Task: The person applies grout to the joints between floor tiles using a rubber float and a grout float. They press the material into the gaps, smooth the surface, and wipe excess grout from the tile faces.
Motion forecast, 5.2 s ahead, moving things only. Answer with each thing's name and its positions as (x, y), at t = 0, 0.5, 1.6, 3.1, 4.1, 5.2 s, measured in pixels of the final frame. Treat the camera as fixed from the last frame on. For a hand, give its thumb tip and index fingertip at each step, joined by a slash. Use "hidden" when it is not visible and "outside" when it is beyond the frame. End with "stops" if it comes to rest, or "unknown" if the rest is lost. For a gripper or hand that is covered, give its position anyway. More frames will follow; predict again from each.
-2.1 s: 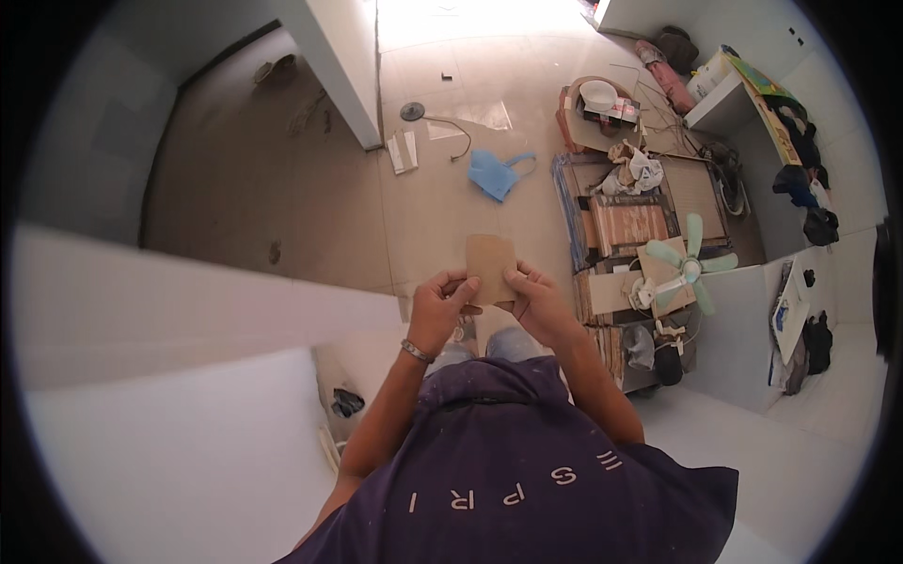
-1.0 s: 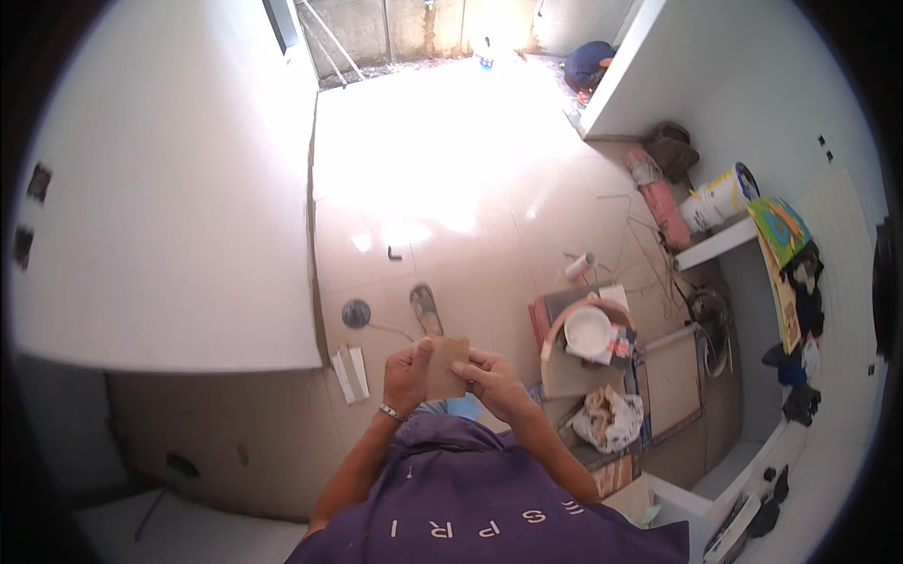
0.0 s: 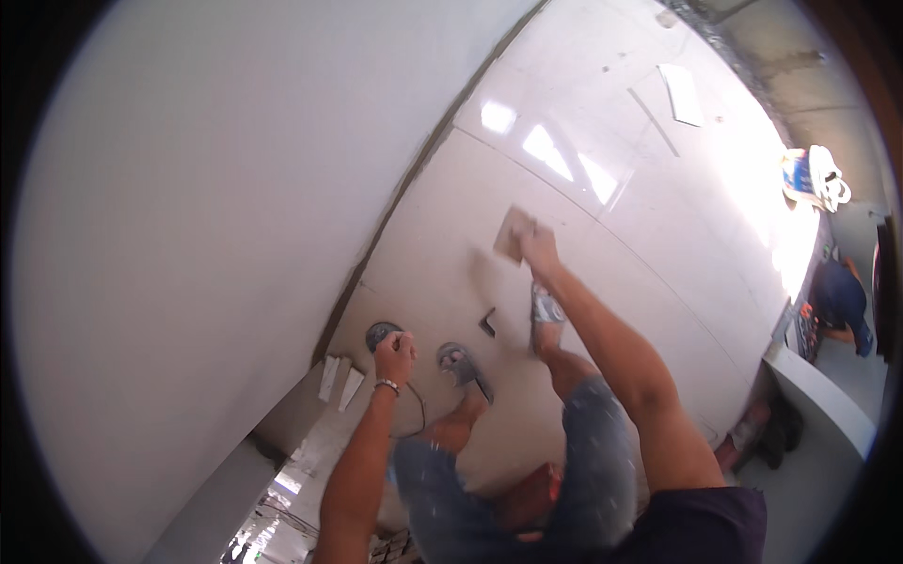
small brown cardboard piece: (512, 233) (457, 108) (397, 215) (356, 277) (361, 292) (368, 247)
left hand: (408, 333)/(409, 341) (419, 274)/(411, 255) (416, 275)/(408, 258) (360, 322)/(359, 317) (371, 300)/(374, 299) (368, 244)/(366, 247)
right hand: (515, 231)/(512, 230) (449, 120)/(459, 110) (395, 237)/(403, 221) (366, 284)/(363, 278) (389, 237)/(384, 231) (408, 226)/(403, 219)

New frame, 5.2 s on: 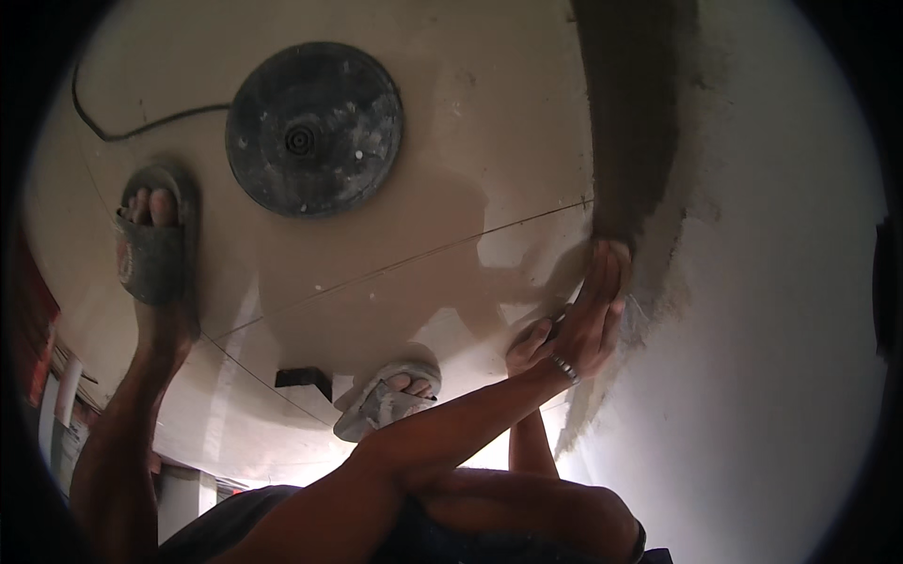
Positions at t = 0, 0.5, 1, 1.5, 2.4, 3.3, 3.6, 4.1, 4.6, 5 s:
small brown cardboard piece: (611, 262) (620, 235) (615, 41) outside outside outside (644, 9) outside (625, 233) (603, 206)
left hand: (621, 294)/(610, 243) (647, 305)/(616, 230) (683, 120)/(599, 37) (631, 21)/outside outside (701, 68)/outside (681, 104)/outside (676, 54)/outside (642, 300)/(632, 208) (613, 271)/(602, 185)
right hand: (555, 327)/(567, 317) (555, 323)/(576, 309) (544, 308)/(571, 294) (532, 301)/(561, 287) (535, 304)/(559, 289) (534, 307)/(562, 292) (533, 305)/(562, 289) (532, 303)/(558, 287) (530, 299)/(563, 283) (531, 298)/(560, 280)

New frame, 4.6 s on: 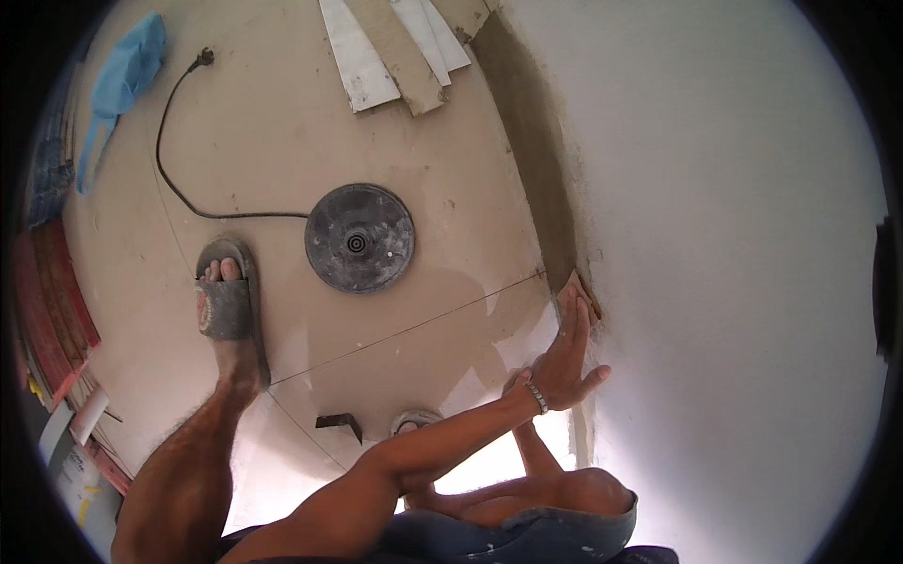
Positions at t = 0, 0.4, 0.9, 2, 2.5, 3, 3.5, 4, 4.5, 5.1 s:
small brown cardboard piece: (580, 302) (567, 285) (493, 90) (595, 276) (587, 339) (603, 429) (604, 451) (602, 444) (583, 371) (568, 324)
left hand: (605, 350)/(579, 282) (585, 334)/(562, 269) (537, 134)/(489, 95) (601, 323)/(585, 273) (621, 331)/(606, 319) (618, 399)/(599, 413) (600, 431)/(566, 440) (515, 345)/(496, 344) (506, 260)/(521, 239) (486, 265)/(514, 240)
right hand: (526, 370)/(552, 354) (526, 370)/(549, 351) (520, 371)/(542, 355) (561, 455)/(563, 448) (546, 440)/(547, 434) (593, 454)/(598, 433) (617, 488)/(612, 447) (603, 455)/(598, 447) (595, 364)/(579, 367) (584, 295)/(563, 304)

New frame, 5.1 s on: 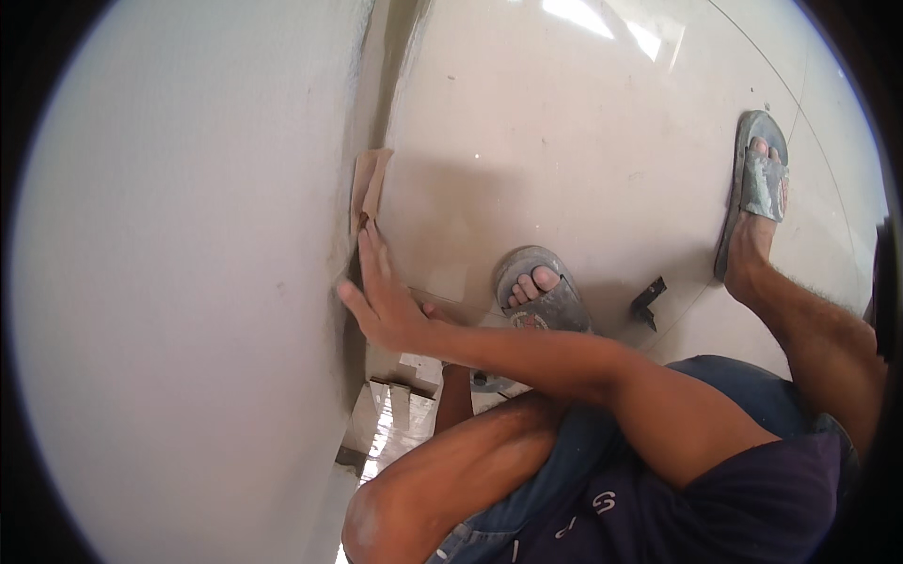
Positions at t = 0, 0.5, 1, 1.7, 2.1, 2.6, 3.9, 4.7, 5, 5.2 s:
small brown cardboard piece: (370, 188) (365, 185) (351, 198) (359, 199) (365, 183) (382, 59) hidden hidden hidden hidden
left hand: (422, 299)/(393, 289) (430, 310)/(404, 300) (430, 305)/(400, 300) (425, 316)/(402, 308) (425, 314)/(400, 305) (422, 322)/(394, 313) (489, 81)/(504, 51) (536, 11)/outside (535, 7)/outside (532, 2)/outside
right hand: (346, 290)/(367, 235) (356, 173)/(376, 139) (341, 238)/(359, 186) (355, 236)/(364, 184) (353, 214)/(375, 165) (365, 114)/(372, 93) unknown

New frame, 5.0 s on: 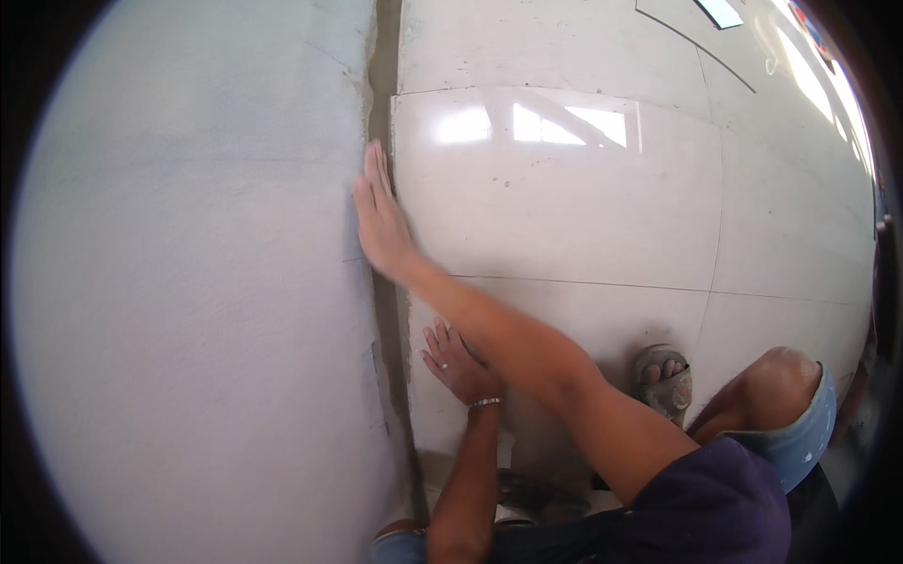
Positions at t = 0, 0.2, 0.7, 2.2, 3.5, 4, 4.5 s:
small brown cardboard piece: (377, 165) (369, 191) (388, 188) (372, 99) (368, 141) (417, 129) (387, 309)
right hand: (352, 186)/(372, 152) (367, 195)/(383, 163) (371, 205)/(393, 178) (371, 119)/(380, 103) (377, 191)/(384, 138) (400, 192)/(416, 137) (394, 341)/(394, 286)

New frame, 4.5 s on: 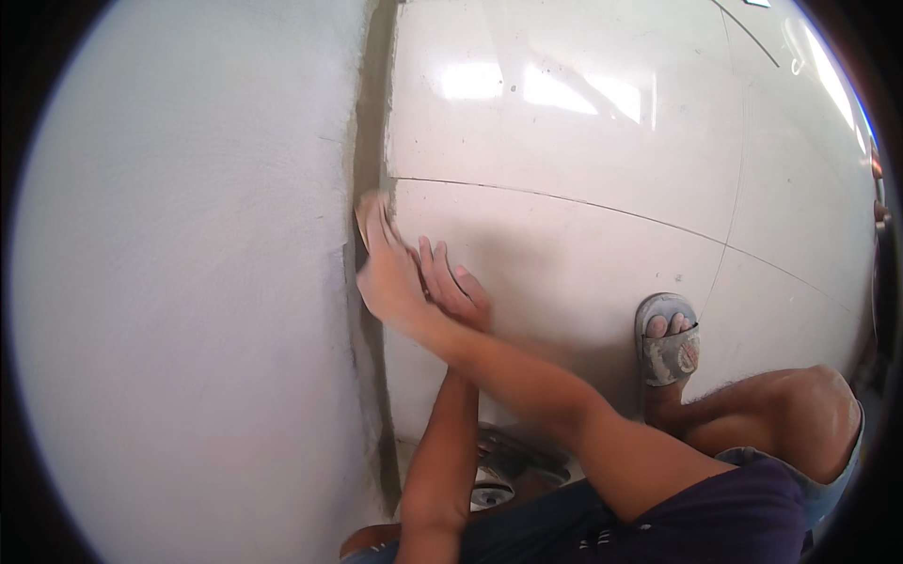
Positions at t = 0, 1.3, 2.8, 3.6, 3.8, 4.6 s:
small brown cardboard piece: (370, 214) (367, 170) outside outside outside outside
left hand: (467, 272)/(441, 247) (464, 375)/(435, 354) (466, 72)/(432, 39) (471, 75)/(438, 49) (464, 80)/(433, 55) (458, 65)/(430, 41)
right hand: (374, 252)/(380, 189) (369, 227)/(383, 168) outside outside outside outside

